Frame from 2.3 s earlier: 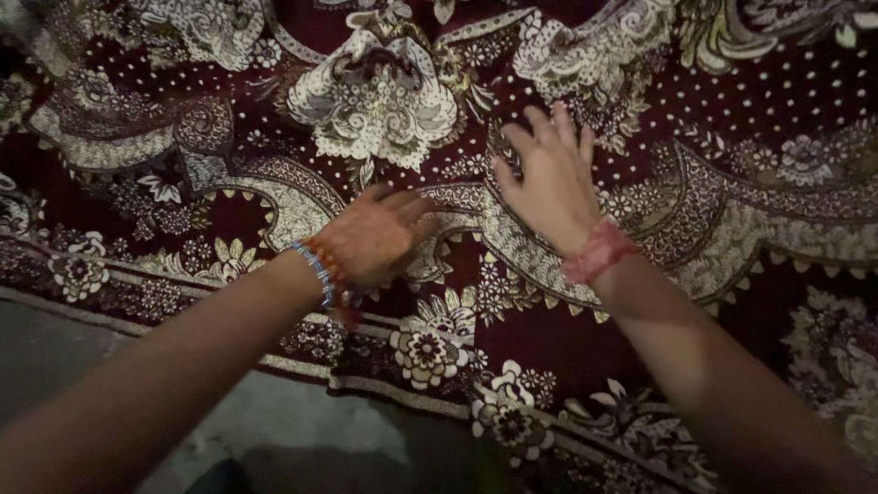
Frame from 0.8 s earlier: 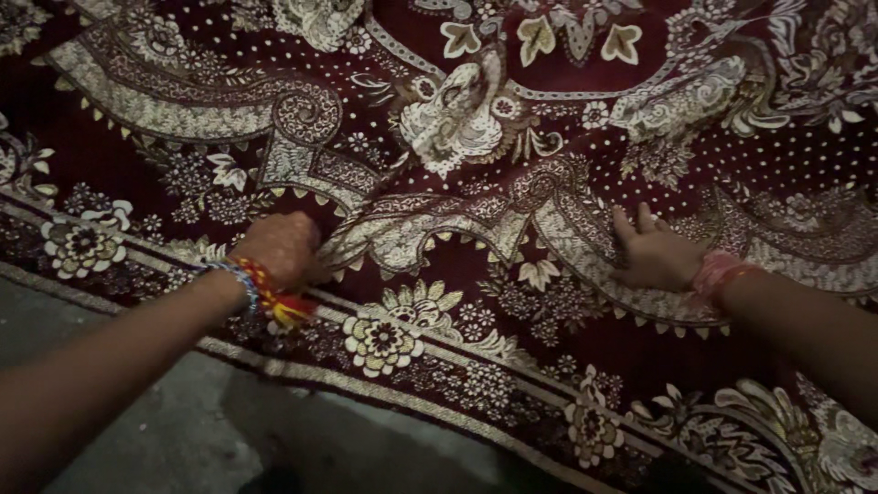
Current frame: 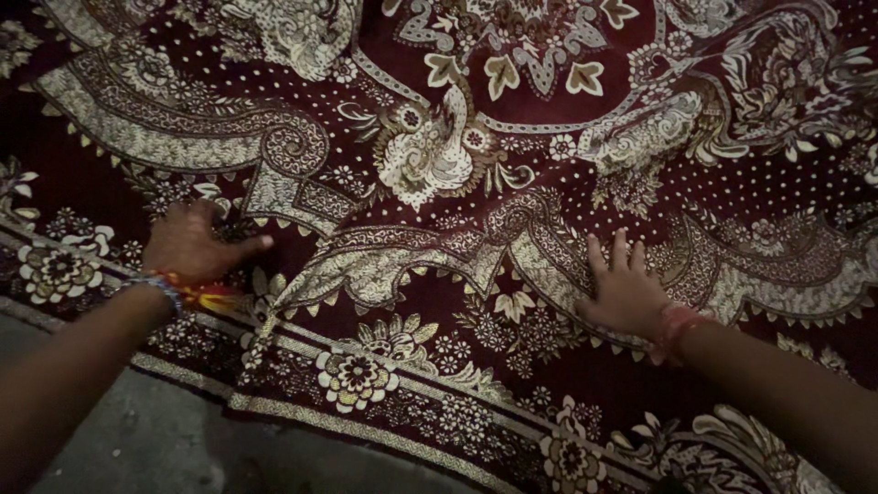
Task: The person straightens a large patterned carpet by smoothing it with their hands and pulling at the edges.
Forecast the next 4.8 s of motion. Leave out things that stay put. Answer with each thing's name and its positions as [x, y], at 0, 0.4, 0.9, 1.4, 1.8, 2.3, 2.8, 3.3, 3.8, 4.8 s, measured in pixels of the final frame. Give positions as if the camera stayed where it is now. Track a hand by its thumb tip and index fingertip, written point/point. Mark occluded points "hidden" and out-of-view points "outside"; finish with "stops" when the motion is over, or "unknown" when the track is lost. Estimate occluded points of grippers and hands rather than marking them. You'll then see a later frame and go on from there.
maroon patterned carpet: [510, 21] outside outside outside outside outside outside outside outside outside
left hand: [268, 248]/[214, 221] [260, 255]/[230, 248] [258, 267]/[245, 246] [219, 257]/[188, 230] [100, 208]/[88, 189] [125, 191]/[106, 165] [284, 181]/[278, 138] [423, 294]/[427, 250] [284, 233]/[240, 208] [271, 235]/[286, 179]
right hand: [575, 302]/[595, 236] [578, 286]/[588, 224] [585, 274]/[573, 223] [580, 271]/[571, 229] [573, 272]/[565, 226] [589, 273]/[579, 228] [572, 259]/[572, 215] [455, 292]/[455, 242] [608, 257]/[644, 223] [383, 225]/[388, 166]

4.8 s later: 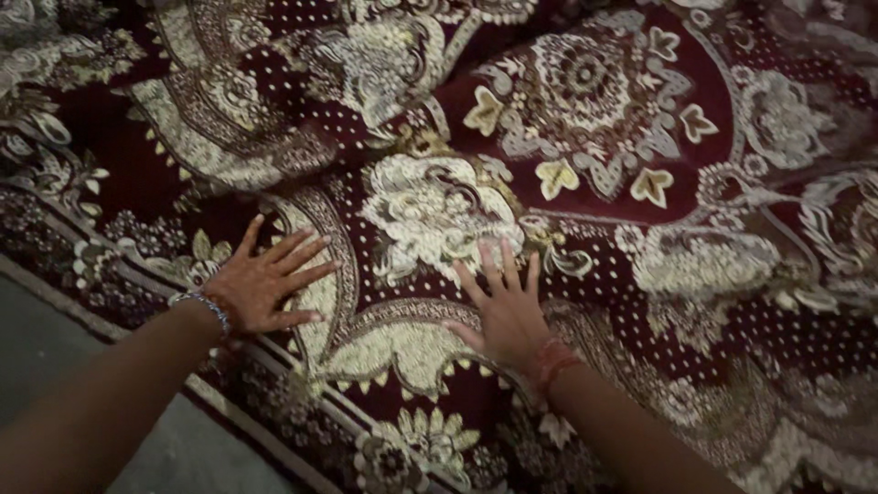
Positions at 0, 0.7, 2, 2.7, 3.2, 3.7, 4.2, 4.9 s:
maroon patterned carpet: [583, 75] [560, 22] [582, 37] [591, 49] [604, 47] [611, 56] [615, 60] [606, 56]
left hand: [327, 316]/[351, 257] [226, 330]/[319, 251] [242, 324]/[323, 263] [247, 319]/[320, 239] [277, 241]/[301, 163] [279, 148]/[272, 84] [366, 61]/[344, 14] [365, 76]/[362, 16]
right hand: [444, 322]/[458, 258] [379, 268]/[377, 175] [413, 254]/[386, 176] [390, 165]/[351, 157] [350, 142]/[310, 103] [326, 98]/[298, 64] [531, 68]/[523, 19] [521, 65]/[514, 19]

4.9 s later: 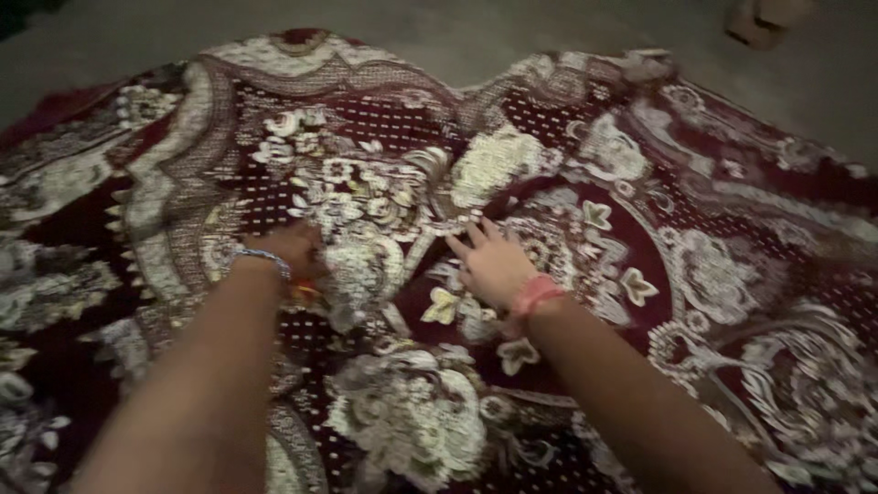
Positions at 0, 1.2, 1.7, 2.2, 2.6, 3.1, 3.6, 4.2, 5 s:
maroon patterned carpet: [535, 261] [511, 256] [517, 258] [522, 242] [529, 244] [523, 238] [519, 239] [519, 249] [436, 274]
left hand: [326, 286]/[322, 229] [269, 209]/[273, 196] [270, 224]/[268, 207] [253, 241]/[252, 223] [259, 250]/[250, 239] [314, 248]/[319, 204] [342, 441]/[380, 395] [217, 375]/[227, 338] [167, 312]/[168, 303]
right hand: [462, 278]/[452, 239] [431, 147]/[424, 125] [449, 222]/[433, 205] [532, 325]/[503, 283] [538, 293]/[522, 254] [530, 265]/[521, 228] [433, 402]/[395, 392] [468, 327]/[437, 300] [224, 294]/[206, 251]

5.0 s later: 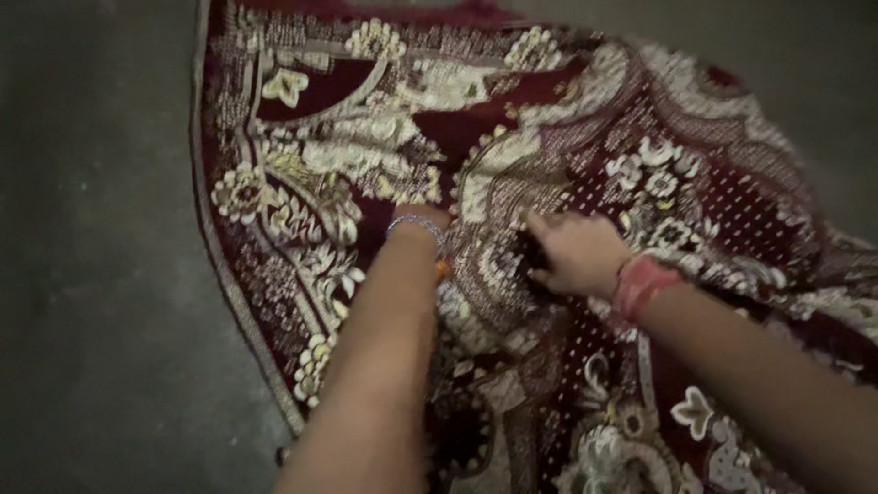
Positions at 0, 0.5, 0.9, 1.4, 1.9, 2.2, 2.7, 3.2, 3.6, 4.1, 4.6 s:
maroon patterned carpet: [768, 425] [793, 456] [817, 459] [770, 409] [742, 376] [721, 331] [714, 341] [747, 359] [758, 374] [804, 399] [741, 405]
left hand: [431, 234]/[431, 224] [437, 177]/[441, 172] [379, 162]/[400, 110] [310, 283]/[288, 287] [283, 291]/[277, 296] [274, 299]/[267, 307] [205, 219]/[149, 178] [461, 222]/[432, 201] [440, 239]/[448, 218] [470, 155]/[466, 149] [471, 94]/[474, 65]
right hand: [537, 280]/[539, 228] [574, 254]/[570, 228] [590, 235]/[587, 203] [589, 266]/[560, 229] [546, 261]/[537, 225] [637, 241]/[646, 169] [647, 235]/[663, 249] [658, 254]/[665, 251] [659, 285]/[660, 284] [658, 232]/[693, 189] [643, 218]/[644, 199]

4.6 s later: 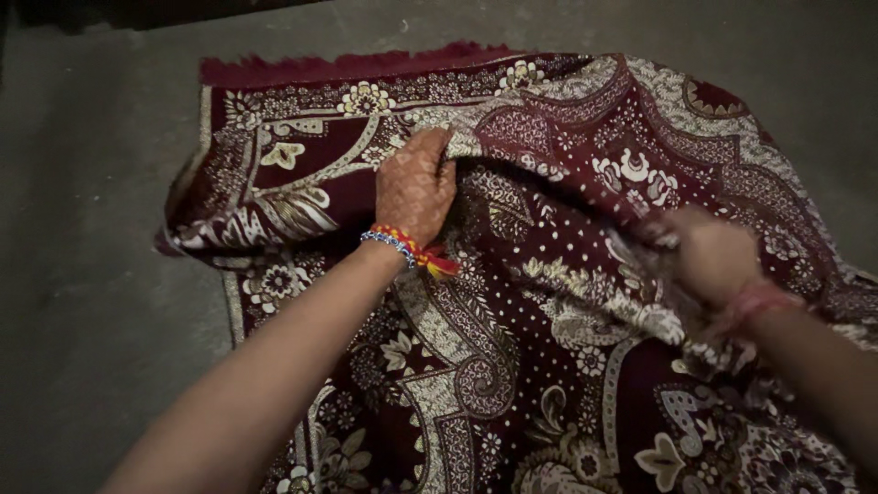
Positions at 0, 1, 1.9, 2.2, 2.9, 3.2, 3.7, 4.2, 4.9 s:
maroon patterned carpet: [775, 473] outside [783, 472] [800, 478] [798, 458] [800, 454] [813, 450] [840, 468] [859, 474]
left hand: [452, 158]/[452, 131] [452, 303]/[456, 241] [443, 317]/[445, 274] [439, 391]/[455, 332] [386, 337]/[381, 289] [424, 384]/[410, 324] [433, 387]/[440, 336] [473, 407]/[494, 349] [522, 432]/[547, 384]
right hand: [652, 254]/[652, 234] [641, 256]/[664, 198] [526, 319]/[511, 276] [501, 383]/[485, 335] [479, 313]/[468, 271] [469, 414]/[437, 373] [479, 394]/[454, 347] [542, 402]/[519, 346] [580, 417]/[540, 400]

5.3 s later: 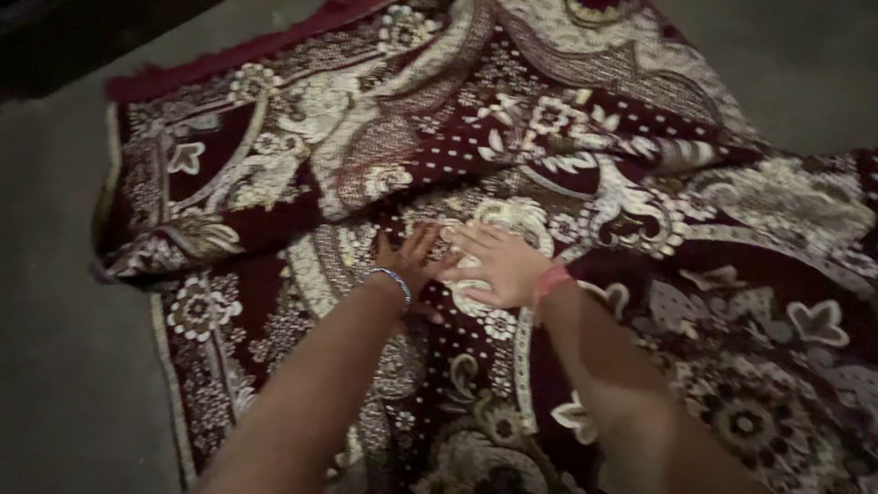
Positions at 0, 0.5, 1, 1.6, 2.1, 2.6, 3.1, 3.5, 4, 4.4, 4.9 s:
maroon patterned carpet: [744, 421] [753, 418] [772, 412] [733, 387] [720, 409] [779, 436] [735, 439] [755, 427] [743, 422] [747, 421] [754, 424]
left hand: [436, 329]/[459, 250] [437, 298]/[482, 239] [443, 286]/[511, 236] [443, 276]/[499, 245] [415, 293]/[465, 296] [421, 274]/[438, 271] [411, 362]/[487, 340] [359, 277]/[450, 267] [429, 335]/[482, 367] [384, 289]/[461, 303] [413, 287]/[475, 296]
right hand: [462, 293]/[443, 274] [500, 286]/[479, 244] [550, 303]/[528, 253] [489, 301]/[470, 256] [445, 373]/[427, 311] [640, 372]/[608, 315] [473, 402]/[435, 357] [555, 357]/[544, 296] [495, 392]/[467, 348] [548, 347]/[524, 300] [525, 358]/[504, 324]

